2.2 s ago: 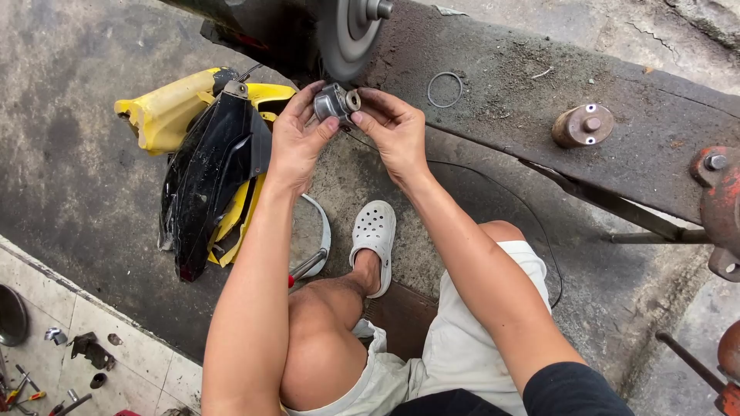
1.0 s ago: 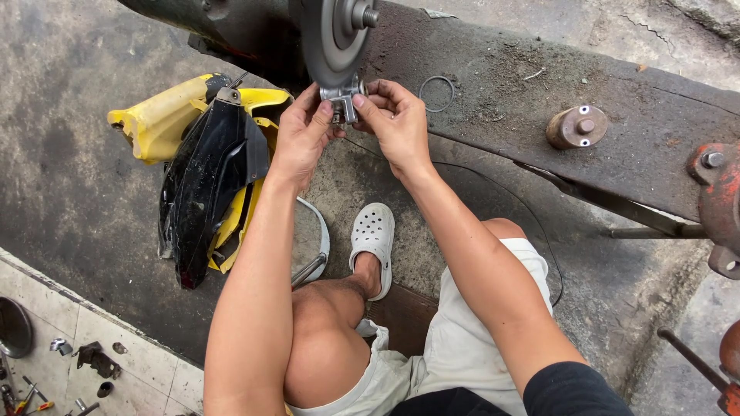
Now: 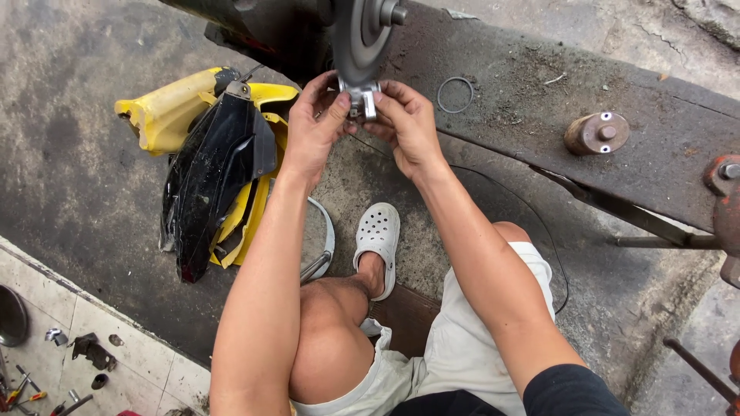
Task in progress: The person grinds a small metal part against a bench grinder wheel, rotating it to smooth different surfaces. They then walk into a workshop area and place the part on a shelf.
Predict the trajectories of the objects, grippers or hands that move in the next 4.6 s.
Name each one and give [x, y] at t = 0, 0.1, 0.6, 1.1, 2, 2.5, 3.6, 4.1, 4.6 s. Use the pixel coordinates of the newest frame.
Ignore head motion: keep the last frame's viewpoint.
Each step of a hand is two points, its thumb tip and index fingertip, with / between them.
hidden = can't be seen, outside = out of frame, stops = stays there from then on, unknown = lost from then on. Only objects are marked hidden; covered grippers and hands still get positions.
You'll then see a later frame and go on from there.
silver aluminium motor end housing: [360, 98] [359, 101] [356, 99] [356, 95] [350, 105] [348, 109] [351, 95] [355, 106] [353, 106]
left hand: [348, 97]/[341, 74] [353, 111]/[339, 74] [355, 111]/[341, 76] [357, 108]/[344, 74] [358, 121]/[343, 91] [355, 119]/[338, 90] [344, 91]/[350, 77] [344, 111]/[342, 89] [339, 105]/[347, 88]
right hand: [373, 95]/[373, 88] [372, 101]/[373, 98] [374, 94]/[371, 102] [372, 91]/[369, 99] [368, 99]/[364, 121] [367, 96]/[372, 127] [364, 98]/[369, 131] [358, 121]/[361, 114] [357, 118]/[356, 111]

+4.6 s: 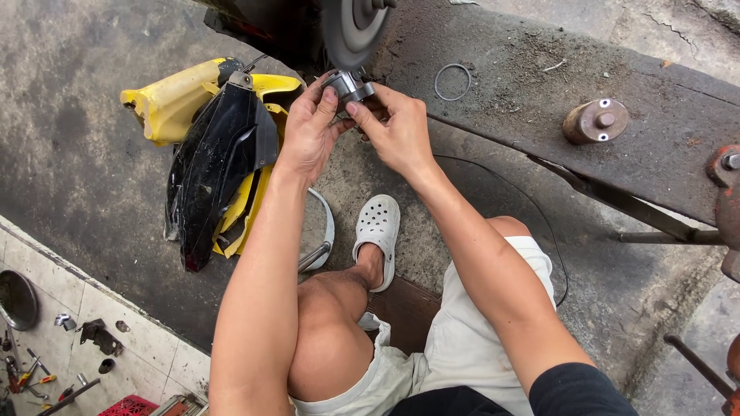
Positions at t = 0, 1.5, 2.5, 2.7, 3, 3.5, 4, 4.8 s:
silver aluminium motor end housing: [347, 91] [343, 127] [426, 139] [675, 91] [681, 115] stops
rusty steel cylindrical motor casing: [595, 121] [595, 121] [595, 121] [595, 121] [595, 121] [584, 121] [378, 117] [357, 86]
left hand: [332, 90]/[342, 74] [354, 147]/[342, 105] [361, 145]/[359, 134] [383, 146]/[377, 141] [403, 155]/[397, 135] [401, 156]/[400, 132] [374, 137]/[351, 111] [351, 90]/[334, 62]
right hand: [350, 104]/[350, 96] [356, 146]/[351, 96] [443, 158]/[440, 110] [638, 114]/[709, 55] [653, 141]/[710, 96] [574, 139]/[580, 104] [393, 124]/[397, 96] [361, 100]/[366, 80]

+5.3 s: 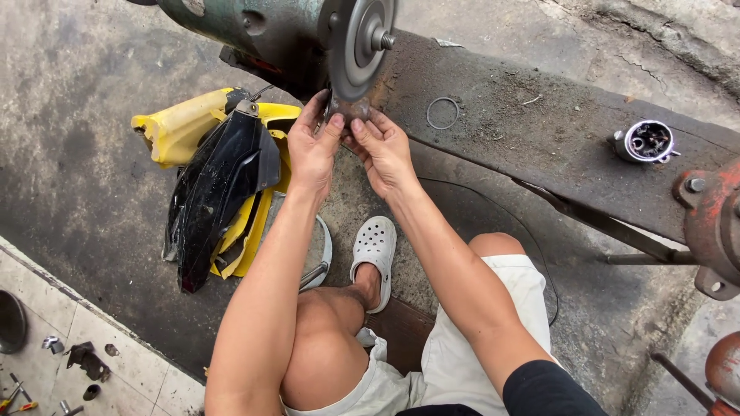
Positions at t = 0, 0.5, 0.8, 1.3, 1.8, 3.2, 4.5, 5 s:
rusty steel cylindrical motor casing: [348, 110] [339, 108] [347, 113] [357, 119] [352, 115] [353, 118] [358, 140] [351, 122]
left hand: [339, 113]/[324, 90] [332, 111]/[315, 89] [340, 113]/[323, 89] [351, 123]/[335, 99] [347, 117]/[331, 95] [348, 121]/[329, 95] [350, 143]/[343, 127] [334, 119]/[343, 115]
right hand: [355, 121]/[358, 107] [348, 118]/[349, 108] [354, 123]/[356, 111] [363, 132]/[367, 118] [358, 125]/[362, 112] [358, 131]/[362, 116] [354, 156]/[365, 137] [341, 138]/[360, 121]

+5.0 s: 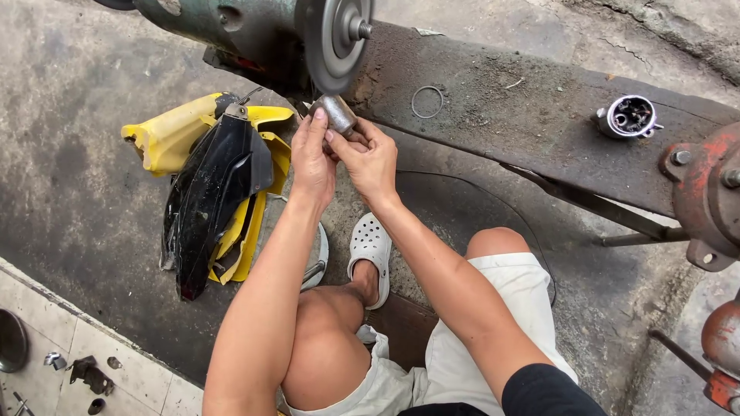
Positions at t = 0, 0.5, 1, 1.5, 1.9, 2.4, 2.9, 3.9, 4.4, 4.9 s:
rusty steel cylindrical motor casing: [335, 114] [331, 108] [324, 98] [323, 94] [330, 103] [335, 108] [328, 104] [314, 92] [331, 104] [341, 120]
left hand: [319, 113]/[328, 109] [318, 106]/[325, 97] [310, 90]/[314, 82] [313, 92]/[316, 83] [314, 97]/[319, 85] [320, 107]/[323, 96] [314, 104]/[319, 92] [300, 94]/[310, 89] [314, 100]/[325, 96] [322, 113]/[329, 100]
right hand: [326, 130]/[345, 113] [324, 124]/[340, 100] [319, 111]/[332, 94] [318, 107]/[329, 92] [322, 117]/[335, 100] [326, 125]/[341, 109] [320, 122]/[336, 103] [315, 113]/[334, 101] [324, 121]/[343, 108] [335, 143]/[360, 106]

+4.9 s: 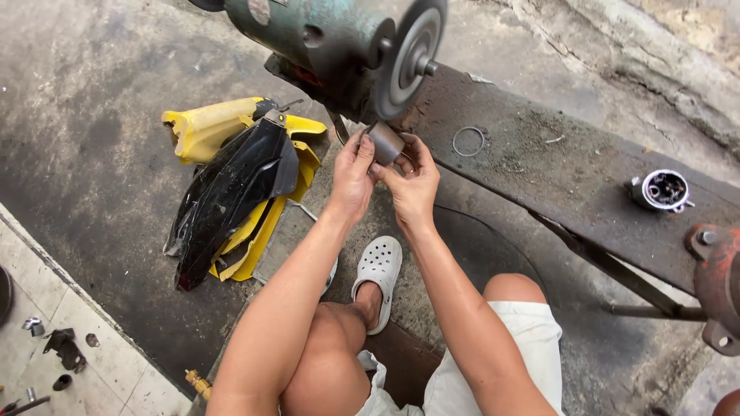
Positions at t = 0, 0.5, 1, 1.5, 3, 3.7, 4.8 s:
rusty steel cylindrical motor casing: [384, 143] [386, 139] [388, 138] [388, 135] [374, 125] [380, 127] [383, 131]
right hand: [373, 163]/[403, 134] [380, 153]/[400, 134] [379, 152]/[398, 139] [380, 153]/[402, 140] [370, 137]/[403, 145] [372, 141]/[407, 151] [378, 144]/[409, 155]

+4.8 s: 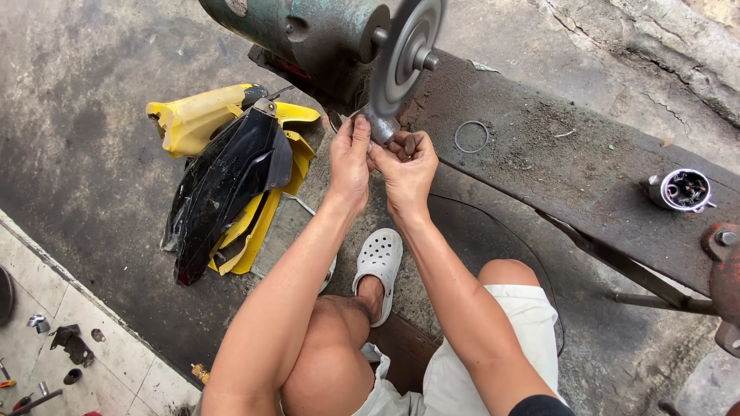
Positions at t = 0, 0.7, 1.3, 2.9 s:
rusty steel cylindrical motor casing: [379, 125] [374, 119] [396, 152] [402, 132]
left hand: [359, 119]/[369, 112] [360, 113]/[367, 104] [378, 151]/[381, 137] [377, 126]/[396, 112]
right hand: [373, 140]/[407, 151] [370, 138]/[404, 155] [386, 177]/[412, 176] [395, 144]/[415, 128]

